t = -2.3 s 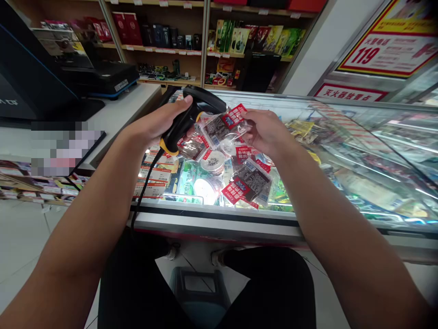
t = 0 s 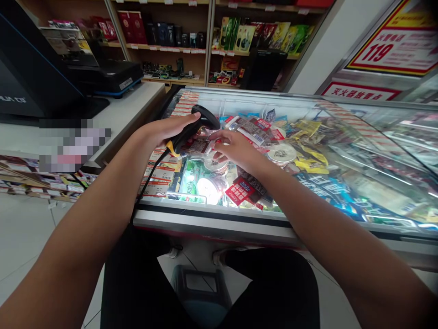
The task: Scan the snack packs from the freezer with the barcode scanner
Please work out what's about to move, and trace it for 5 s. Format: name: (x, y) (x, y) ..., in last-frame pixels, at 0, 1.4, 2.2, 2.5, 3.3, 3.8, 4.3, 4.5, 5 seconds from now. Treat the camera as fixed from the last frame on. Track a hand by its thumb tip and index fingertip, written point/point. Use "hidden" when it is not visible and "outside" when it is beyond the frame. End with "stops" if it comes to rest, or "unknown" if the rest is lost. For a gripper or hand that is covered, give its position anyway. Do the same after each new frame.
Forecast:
black and yellow barcode scanner: (195, 125) (197, 115) (194, 139) (196, 132) (191, 111) (198, 120) (199, 120) (196, 116) (190, 122)
red-labelled clear snack pack: (207, 142) (227, 137) (244, 130) (266, 148) (266, 148) (266, 148) (266, 148) (266, 148) hidden
red-labelled clear snack pack: (192, 147) (192, 147) (196, 148) (197, 149) (245, 111) (249, 110) (252, 112) (259, 121) (247, 131)
left hand: (201, 115)/(202, 132) (201, 111)/(196, 128) (206, 146)/(197, 144) (204, 143)/(200, 136) (195, 126)/(193, 120) (199, 137)/(201, 127) (200, 138)/(203, 129) (200, 132)/(199, 127) (194, 134)/(187, 127)
right hand: (208, 148)/(210, 142) (242, 125)/(246, 120) (238, 114)/(239, 121) (213, 156)/(216, 157) (255, 114)/(254, 112) (258, 113)/(258, 113) (269, 112)/(260, 109) (278, 110)/(272, 106) (246, 130)/(251, 121)

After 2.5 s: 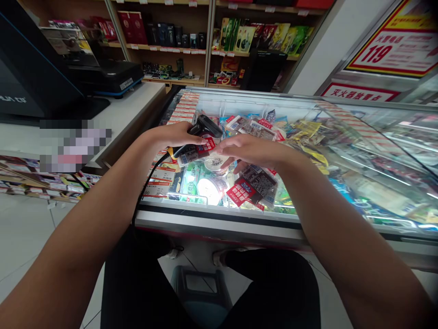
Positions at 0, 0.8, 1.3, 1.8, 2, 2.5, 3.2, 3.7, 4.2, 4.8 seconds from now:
black and yellow barcode scanner: (197, 133) (192, 111) (199, 121) (200, 121) (197, 116) (191, 122) (195, 120) (230, 121) (290, 114) (279, 128)
red-labelled clear snack pack: (198, 149) (246, 111) (251, 111) (253, 113) (260, 122) (248, 131) (247, 127) (252, 129) (257, 132) (257, 132)
red-labelled clear snack pack: (250, 185) (250, 185) (250, 185) (250, 185) (250, 185) (250, 185) (250, 185) (250, 185) (258, 182) (241, 166)
left hand: (205, 144)/(201, 137) (196, 127)/(194, 120) (200, 137)/(202, 128) (201, 139)/(204, 129) (201, 132)/(200, 127) (195, 135)/(187, 127) (204, 130)/(196, 126) (227, 126)/(226, 114) (255, 212)/(266, 205) (236, 169)/(231, 146)
right hand: (214, 156)/(217, 157) (256, 115)/(255, 112) (260, 113)/(259, 113) (270, 112)/(261, 110) (279, 110)/(273, 106) (247, 131)/(252, 121) (239, 123)/(242, 117) (212, 134)/(215, 132) (275, 128)/(277, 123) unknown

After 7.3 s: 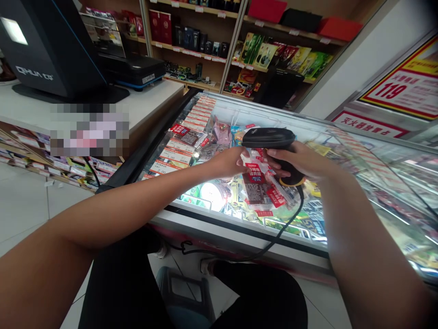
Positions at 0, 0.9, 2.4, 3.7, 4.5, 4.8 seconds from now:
red-labelled clear snack pack: (255, 186) (206, 131) hidden hidden hidden hidden
red-labelled clear snack pack: hidden hidden (225, 127) (191, 136) hidden hidden
red-labelled clear snack pack: hidden hidden hidden (254, 160) (225, 117) (224, 118)
left hand: (247, 169)/(247, 158) (192, 119)/(202, 122) (217, 131)/(217, 115) (246, 157)/(241, 159) (213, 118)/(216, 113) (211, 119)/(215, 115)
right hand: (265, 153)/(275, 158) (271, 148)/(278, 155) (266, 141)/(270, 156) (260, 138)/(260, 146) (264, 141)/(266, 154) (264, 141)/(268, 153)

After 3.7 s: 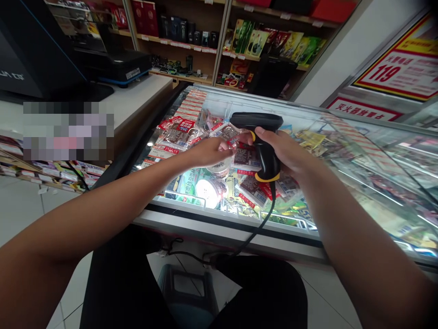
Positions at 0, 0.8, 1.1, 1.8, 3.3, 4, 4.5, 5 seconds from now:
black and yellow barcode scanner: (263, 141) (268, 142) (269, 141) (269, 141) (271, 141) (270, 135) (275, 142) (278, 140)
red-labelled clear snack pack: hidden hidden hidden hidden (251, 141) (228, 129) (217, 111) (201, 129)
red-labelled clear snack pack: hidden (235, 142) (235, 142) (238, 143) (204, 130) hidden hidden hidden
red-labelled clear snack pack: (241, 154) (204, 107) (204, 108) (176, 123) stops
left hand: (237, 151)/(232, 153) (200, 111)/(203, 106) (199, 112)/(202, 108) (224, 157)/(233, 142) (222, 159)/(217, 145) (228, 138)/(225, 134) (214, 129)/(213, 123) (203, 138)/(195, 126)
right hand: (250, 129)/(250, 138) (253, 132)/(256, 146) (253, 132)/(259, 144) (253, 133)/(260, 142) (258, 137)/(264, 144) (259, 127)/(259, 134) (259, 133)/(264, 144) (268, 132)/(270, 141)

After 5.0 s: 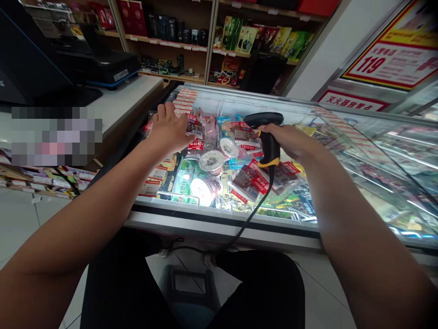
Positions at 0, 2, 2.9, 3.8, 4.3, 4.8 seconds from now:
black and yellow barcode scanner: (268, 135) (267, 138) (273, 128) (261, 143) (265, 140) (272, 135)
red-labelled clear snack pack: hidden (247, 135) (230, 130) (205, 110) (203, 110) (193, 128)
left hand: (195, 137)/(187, 125) (185, 106)/(173, 91) (222, 147)/(217, 135) (194, 115)/(188, 96) (192, 113)/(186, 96) (187, 129)/(188, 115)
right hand: (258, 128)/(261, 136) (255, 133)/(260, 140) (259, 130)/(251, 122) (243, 140)/(248, 142) (248, 133)/(250, 138) (261, 130)/(265, 133)

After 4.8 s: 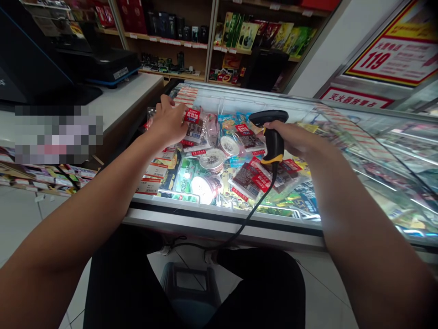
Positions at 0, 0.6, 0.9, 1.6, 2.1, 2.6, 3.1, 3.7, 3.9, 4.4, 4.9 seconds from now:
black and yellow barcode scanner: (272, 133) (269, 130) (268, 127) (265, 138) (281, 135) (291, 125) (300, 116) (268, 122) (268, 123) (257, 140) hidden
red-labelled clear snack pack: (249, 138) (239, 142) (238, 133) (202, 106) (187, 114) (187, 121) (187, 121) (187, 121) hidden hidden hidden
red-labelled clear snack pack: (285, 174) (285, 174) (285, 174) hidden hidden hidden (265, 148) (231, 133) (217, 114) (201, 96) (183, 116)
red-labelled clear snack pack: (250, 181) (250, 181) (250, 181) (250, 181) (250, 181) (250, 181) (246, 165) (248, 160) stops
left hand: (186, 127)/(188, 113) (231, 163)/(230, 155) (231, 148)/(233, 131) (195, 109)/(199, 103) (184, 112)/(184, 107) (241, 192)/(256, 183) (235, 174)/(244, 163) (222, 138)/(218, 134) (206, 117)/(202, 114) (196, 109)/(189, 105) (180, 111)/(170, 99)
right hand: (262, 127)/(265, 131) (261, 126)/(254, 128) (263, 121)/(251, 121) (247, 130)/(254, 138) (263, 130)/(265, 137) unknown

